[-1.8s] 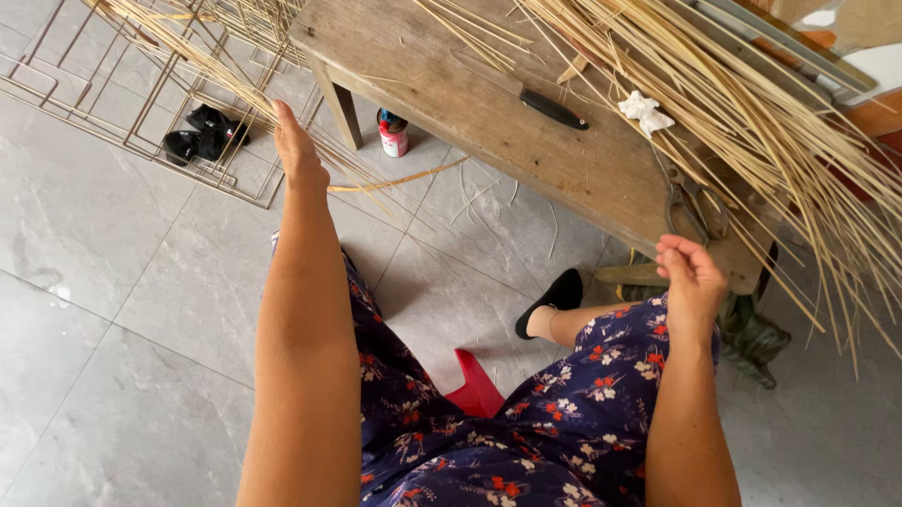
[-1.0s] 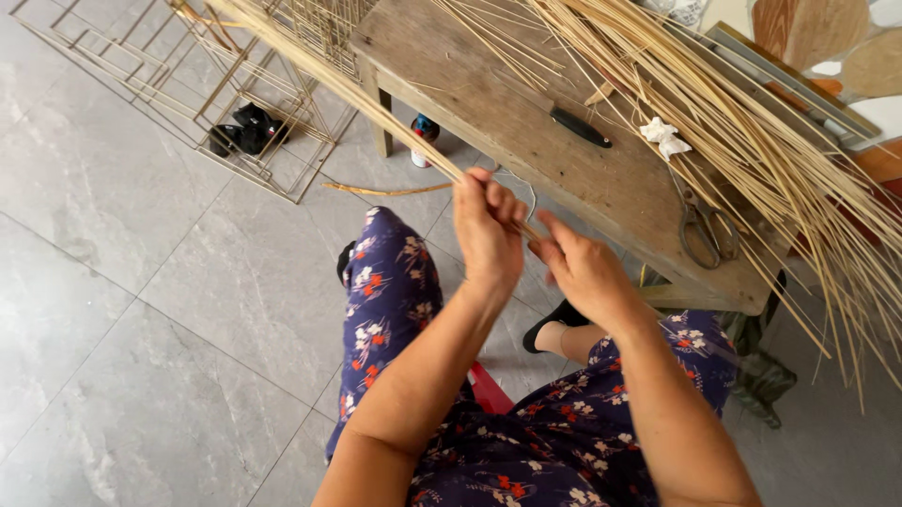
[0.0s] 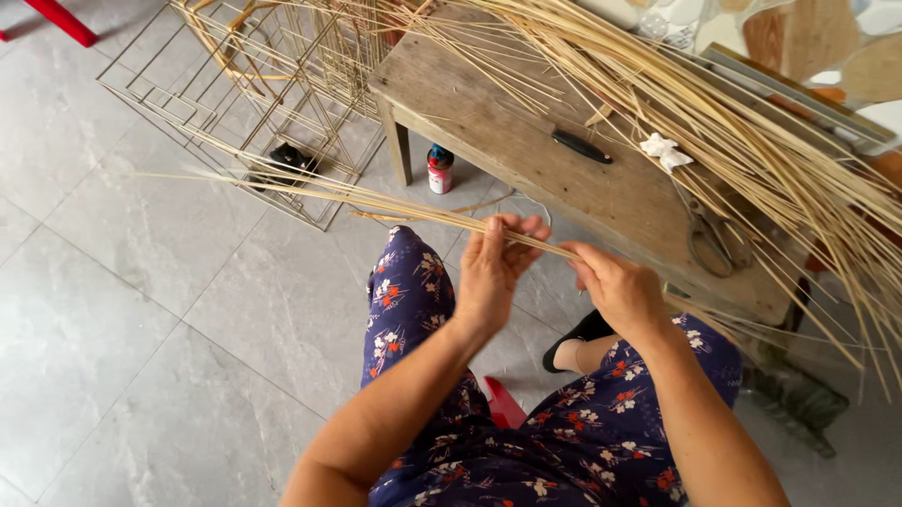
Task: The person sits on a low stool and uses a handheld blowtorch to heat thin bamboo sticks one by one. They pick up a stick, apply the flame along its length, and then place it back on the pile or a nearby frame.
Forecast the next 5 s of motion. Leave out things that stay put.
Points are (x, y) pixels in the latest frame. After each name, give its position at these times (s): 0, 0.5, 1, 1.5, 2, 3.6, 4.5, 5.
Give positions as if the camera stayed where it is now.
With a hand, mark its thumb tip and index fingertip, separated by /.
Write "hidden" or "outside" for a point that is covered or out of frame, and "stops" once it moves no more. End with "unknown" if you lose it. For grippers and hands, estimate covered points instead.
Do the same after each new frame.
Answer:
bundle of thin bamboo sticks: (493, 230) (544, 213) (530, 222) (512, 231) (539, 283) (496, 127) (532, 117) (532, 117)
left hand: (500, 223)/(521, 220) outside outside outside (505, 254)/(504, 263) (485, 132)/(495, 124) (403, 130)/(408, 118) (417, 140)/(404, 130)
right hand: (571, 268)/(571, 237) (566, 227)/(563, 208) (556, 231)/(555, 206) (533, 240)/(536, 226) (575, 300)/(581, 285) (597, 237)/(593, 225) (546, 243)/(541, 235) (524, 260)/(522, 249)

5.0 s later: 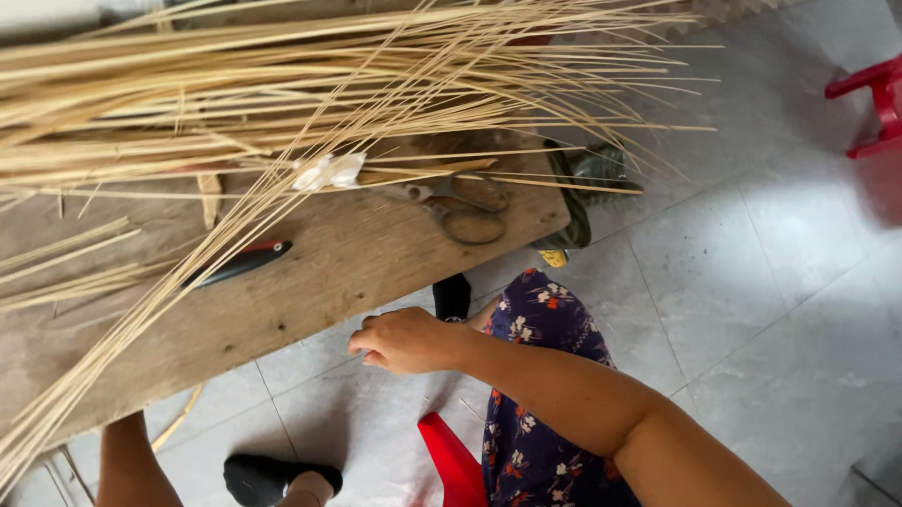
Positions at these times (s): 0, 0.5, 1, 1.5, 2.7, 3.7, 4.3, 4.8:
blue blowtorch on gas canister: hidden (274, 407) outside outside outside (409, 499) outside outside
left hand: (163, 335)/(140, 341) (269, 402)/(242, 420) (370, 489)/(356, 496) outside/(412, 491) outside/(429, 468) (453, 490)/(376, 449) (442, 492)/(361, 467) (440, 498)/(361, 472)
right hand: (367, 365)/(356, 355) (375, 406)/(343, 375) outside/(363, 481) outside/(431, 476) outside/(464, 498) (447, 482)/(452, 472) (422, 486)/(439, 480) (415, 504)/(436, 473)

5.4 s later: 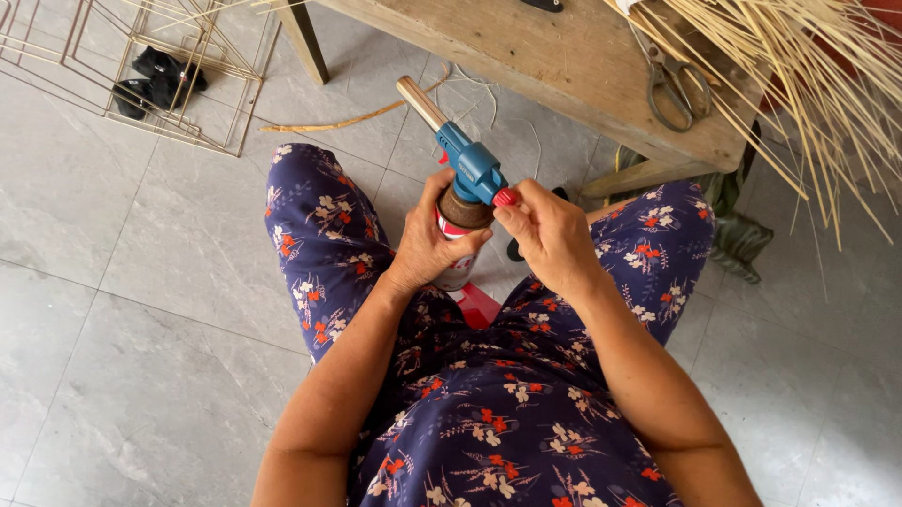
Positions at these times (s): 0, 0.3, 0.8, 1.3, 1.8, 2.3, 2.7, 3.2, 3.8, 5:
blue blowtorch on gas canister: (469, 194) (475, 211) (452, 225) (446, 231) (443, 238) (442, 230) (442, 224) (446, 237) (444, 241) (422, 198)
left hand: (489, 236)/(461, 175) (490, 251)/(465, 187) (471, 267)/(456, 205) (468, 273)/(452, 212) (465, 281)/(446, 213) (462, 269)/(438, 205) (437, 253)/(410, 182) (392, 206)/(405, 193) (404, 207)/(413, 196) (445, 232)/(406, 175)
right hand: (497, 210)/(510, 207) (476, 257)/(494, 165) (427, 234)/(424, 200) (422, 239)/(421, 210) (415, 253)/(413, 210) (418, 246)/(420, 191) (433, 236)/(426, 204) (428, 247)/(416, 203) (423, 246)/(419, 214) (437, 202)/(456, 195)

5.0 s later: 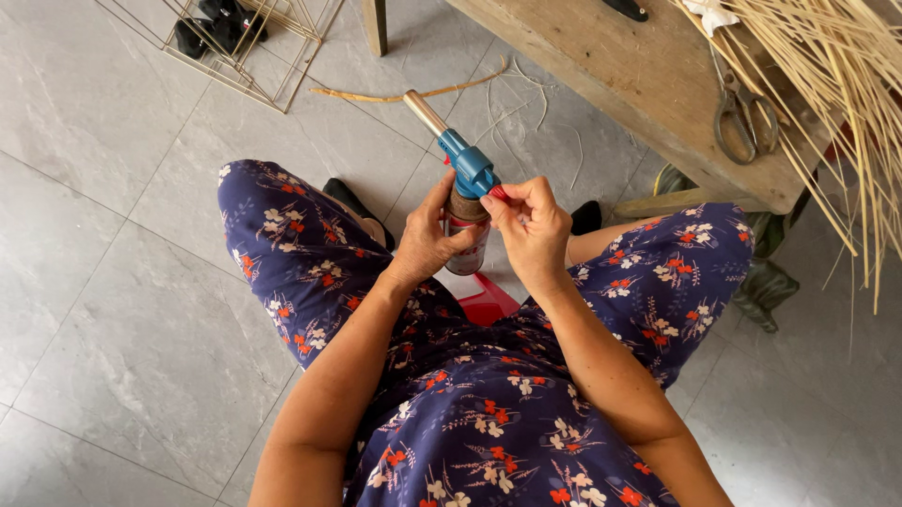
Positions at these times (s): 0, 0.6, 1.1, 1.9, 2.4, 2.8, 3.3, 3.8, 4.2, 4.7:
left hand: (483, 229)/(455, 166) (488, 233)/(447, 152) (487, 232)/(444, 147) (487, 230)/(443, 149) (486, 228)/(442, 147) (486, 213)/(447, 152) (486, 211)/(450, 160) (491, 228)/(455, 160) (491, 230)/(456, 167) (486, 216)/(444, 158)
right hand: (485, 198)/(505, 195) (488, 208)/(510, 192) (494, 199)/(504, 209) (486, 198)/(507, 212) (484, 197)/(506, 206) (479, 204)/(500, 216) (478, 205)/(500, 217) (471, 228)/(495, 213) stops

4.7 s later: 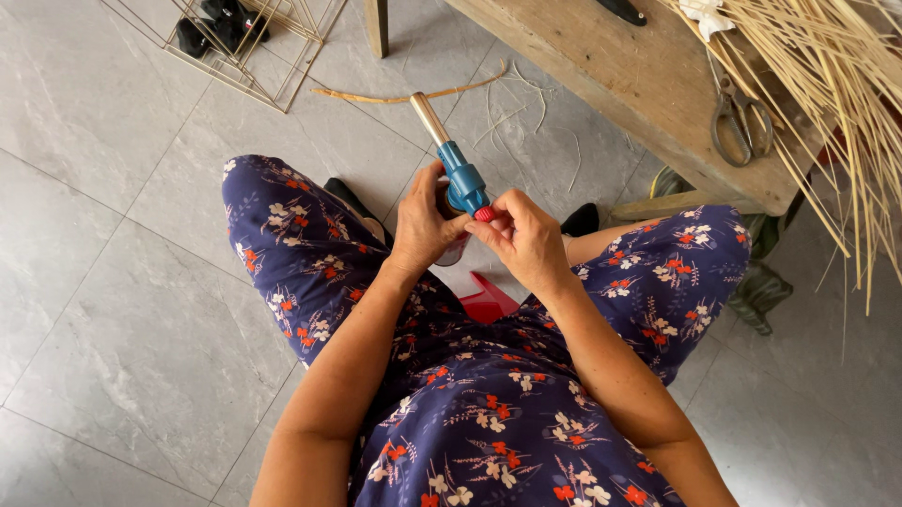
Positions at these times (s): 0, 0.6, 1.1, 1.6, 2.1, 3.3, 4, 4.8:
blue blowtorch on gas canister: (462, 197) (468, 201) (489, 218) (510, 209) (508, 209) (473, 230) stops
left hand: (486, 214)/(444, 156) (492, 221)/(437, 141) (498, 253)/(452, 146) (499, 275)/(488, 217) (504, 276)/(489, 224) (505, 260)/(467, 273) (500, 257)/(463, 267) (497, 256)/(466, 266)
right hand: (469, 223)/(496, 216) (463, 237)/(497, 178) (462, 240)/(477, 174) (485, 217)/(487, 176) (482, 211)/(486, 185) (451, 223)/(449, 200) (446, 228)/(448, 199) (449, 218)/(447, 199)

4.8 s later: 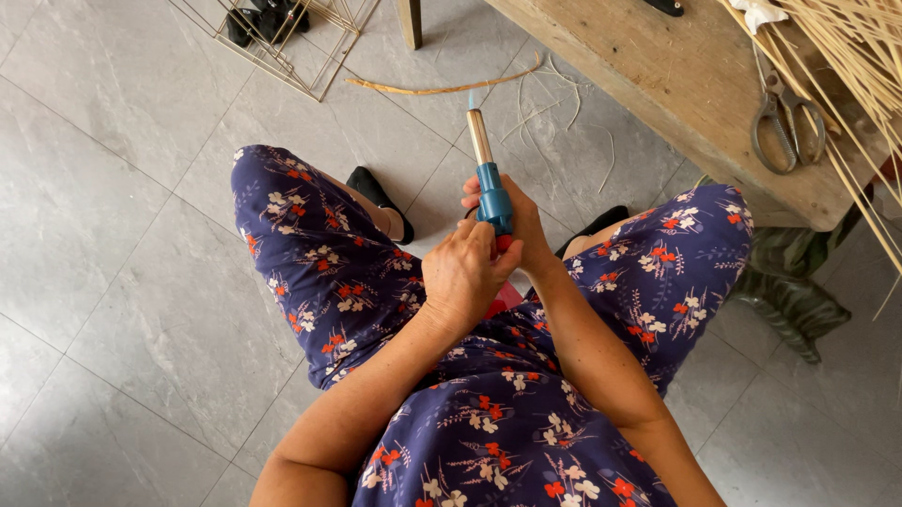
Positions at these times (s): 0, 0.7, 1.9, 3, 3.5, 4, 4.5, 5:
blue blowtorch on gas canister: (493, 218) (494, 218) (511, 217) (512, 207) (512, 215) (508, 222) (502, 219) (490, 215)
single thin bamboo stick: hidden hidden hidden hidden hidden outside outside (396, 2)
left hand: (519, 244)/(487, 253) (520, 245)/(488, 251) (460, 178)/(443, 177) outside outside outside outside (278, 66)/(287, 58)
right hand: (474, 206)/(472, 188) (472, 207)/(472, 189) (479, 224)/(491, 183) (482, 215)/(498, 170) (481, 222)/(495, 178) (479, 226)/(491, 187) (473, 226)/(485, 187) (465, 229)/(467, 187)

